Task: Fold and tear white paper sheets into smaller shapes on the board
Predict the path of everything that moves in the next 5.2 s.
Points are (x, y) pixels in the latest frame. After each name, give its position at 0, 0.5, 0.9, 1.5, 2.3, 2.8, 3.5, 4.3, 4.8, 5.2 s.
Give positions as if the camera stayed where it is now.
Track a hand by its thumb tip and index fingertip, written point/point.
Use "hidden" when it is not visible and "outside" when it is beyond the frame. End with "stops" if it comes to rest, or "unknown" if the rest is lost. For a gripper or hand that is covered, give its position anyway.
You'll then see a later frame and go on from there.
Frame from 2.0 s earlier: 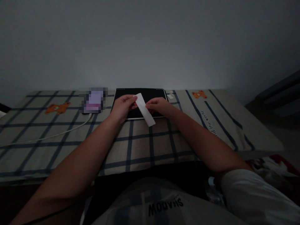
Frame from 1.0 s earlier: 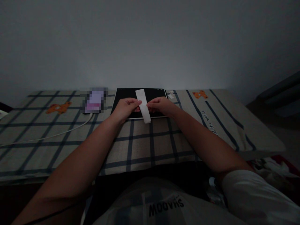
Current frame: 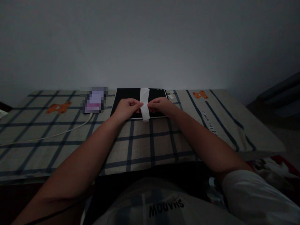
folded white paper strip: (145, 104) (145, 102) (144, 100) (144, 97) (144, 94) (144, 92) (144, 89) (146, 88) (145, 92) (143, 95)

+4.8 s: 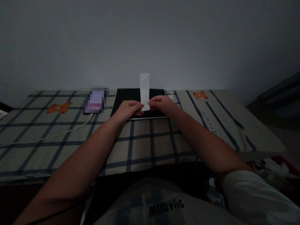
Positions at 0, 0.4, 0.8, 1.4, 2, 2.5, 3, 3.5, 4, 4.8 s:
folded white paper strip: (145, 92) (143, 95) (144, 97) (145, 101) (145, 103) (144, 106) (143, 108) (143, 110) (144, 113) (145, 117)

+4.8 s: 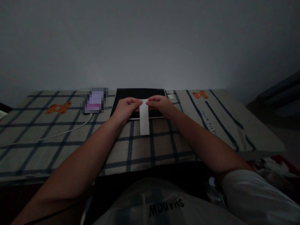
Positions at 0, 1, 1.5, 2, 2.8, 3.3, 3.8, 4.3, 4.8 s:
folded white paper strip: (144, 117) (143, 115) (143, 108) (143, 102) (146, 96) (144, 94) (139, 94) (145, 98) (144, 100)
left hand: (145, 101)/(141, 103) (142, 99)/(139, 101) (141, 101)/(139, 101) (142, 102)/(140, 101) (146, 105)/(144, 107) (145, 103)/(141, 105) (140, 99)/(138, 100) (143, 102)/(142, 104) (147, 104)/(146, 99)
right hand: (144, 103)/(147, 102) (144, 106)/(146, 105) (145, 105)/(146, 105) (145, 104)/(146, 103) (146, 101)/(148, 101) (144, 106)/(146, 106) (144, 110)/(144, 108) (146, 100)/(148, 103) (145, 103)/(146, 102)

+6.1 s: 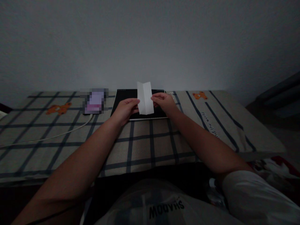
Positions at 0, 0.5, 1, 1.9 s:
left hand: (141, 101)/(140, 101) (144, 102)/(143, 99) (147, 106)/(144, 100) (143, 101)/(142, 100)

